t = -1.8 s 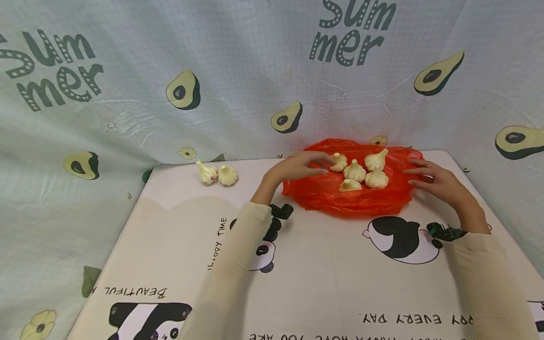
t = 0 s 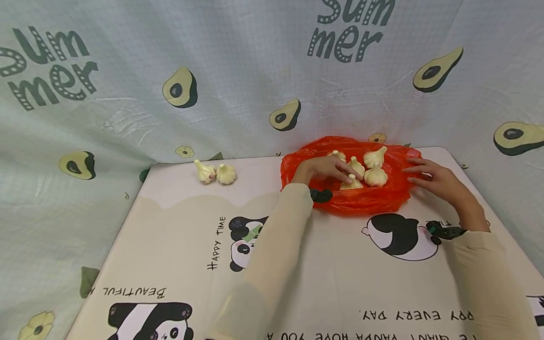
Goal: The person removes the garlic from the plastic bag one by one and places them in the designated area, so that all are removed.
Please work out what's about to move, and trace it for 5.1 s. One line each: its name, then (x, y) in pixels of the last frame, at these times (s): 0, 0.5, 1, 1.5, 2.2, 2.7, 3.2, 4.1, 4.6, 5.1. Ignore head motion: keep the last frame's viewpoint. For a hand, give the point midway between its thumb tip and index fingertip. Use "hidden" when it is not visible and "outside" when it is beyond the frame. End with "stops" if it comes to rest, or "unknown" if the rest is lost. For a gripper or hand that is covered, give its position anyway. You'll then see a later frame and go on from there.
white garlic bulb: (351, 183) (350, 182) (343, 179) (332, 182) (311, 191) (296, 184) (286, 180) (265, 182) (256, 178) (251, 174)
left hand: (352, 180) (351, 176) (346, 173) (336, 177) (315, 187) (306, 180) (294, 177) (271, 176) (263, 172) (257, 165)

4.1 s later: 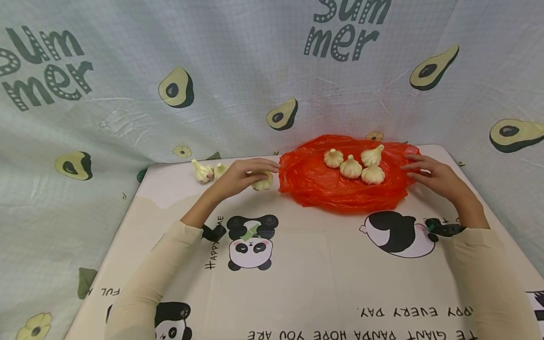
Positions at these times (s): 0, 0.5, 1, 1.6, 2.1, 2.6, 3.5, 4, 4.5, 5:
white garlic bulb: (262, 181) (254, 178) (249, 173) (247, 170) (246, 169) (248, 173) (248, 176) (246, 174) stops
left hand: (268, 176) (260, 172) (254, 164) (251, 161) (249, 160) (250, 165) (249, 169) (247, 167) (246, 166) (244, 163)

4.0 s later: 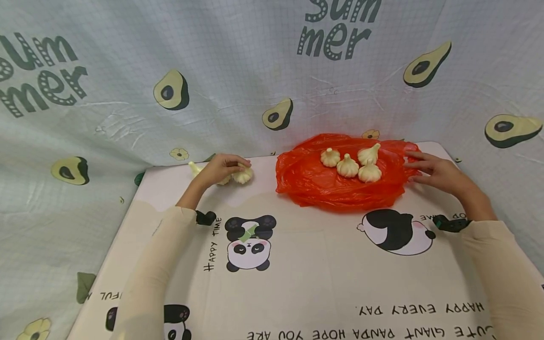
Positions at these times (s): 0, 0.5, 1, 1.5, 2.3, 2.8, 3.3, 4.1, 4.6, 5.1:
left hand: (243, 168) (242, 167) (241, 165) (238, 164) (238, 160) (244, 153) (267, 149) (303, 142) (314, 147) (326, 152)

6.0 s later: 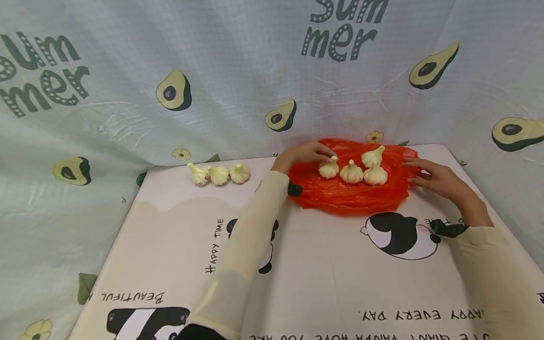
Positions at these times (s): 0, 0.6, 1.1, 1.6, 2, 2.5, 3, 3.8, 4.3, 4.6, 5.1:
white garlic bulb: (329, 168) (330, 167) (329, 166) (318, 171) (307, 176) (295, 180) (282, 182) (265, 187) (255, 190) (250, 190) (242, 191)
left hand: (330, 160) (334, 159) (332, 157) (323, 162) (311, 169) (298, 173) (284, 175) (267, 180) (255, 182) (251, 182) (241, 183)

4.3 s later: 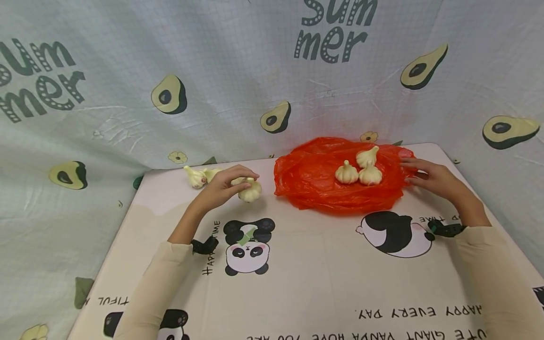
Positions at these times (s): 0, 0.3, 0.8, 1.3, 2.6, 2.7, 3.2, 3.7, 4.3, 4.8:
white garlic bulb: (250, 191) (246, 191) (237, 192) (224, 196) (188, 201) (187, 200) (180, 202) stops
left hand: (251, 183) (246, 183) (237, 184) (223, 189) (185, 191) (183, 191) (175, 192) stops

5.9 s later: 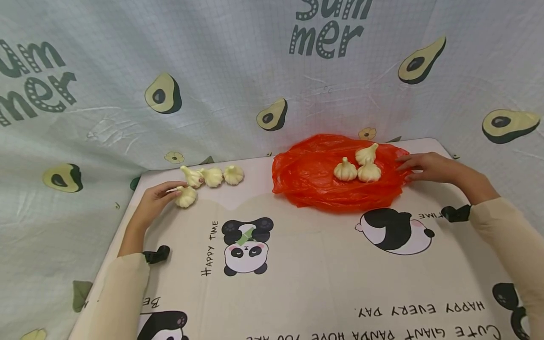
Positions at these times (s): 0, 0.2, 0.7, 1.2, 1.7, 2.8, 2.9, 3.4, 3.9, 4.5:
left hand: (180, 188) (181, 188) (178, 174) (219, 172) (260, 172) (307, 177) (307, 175) (316, 169) (324, 165) (329, 160)

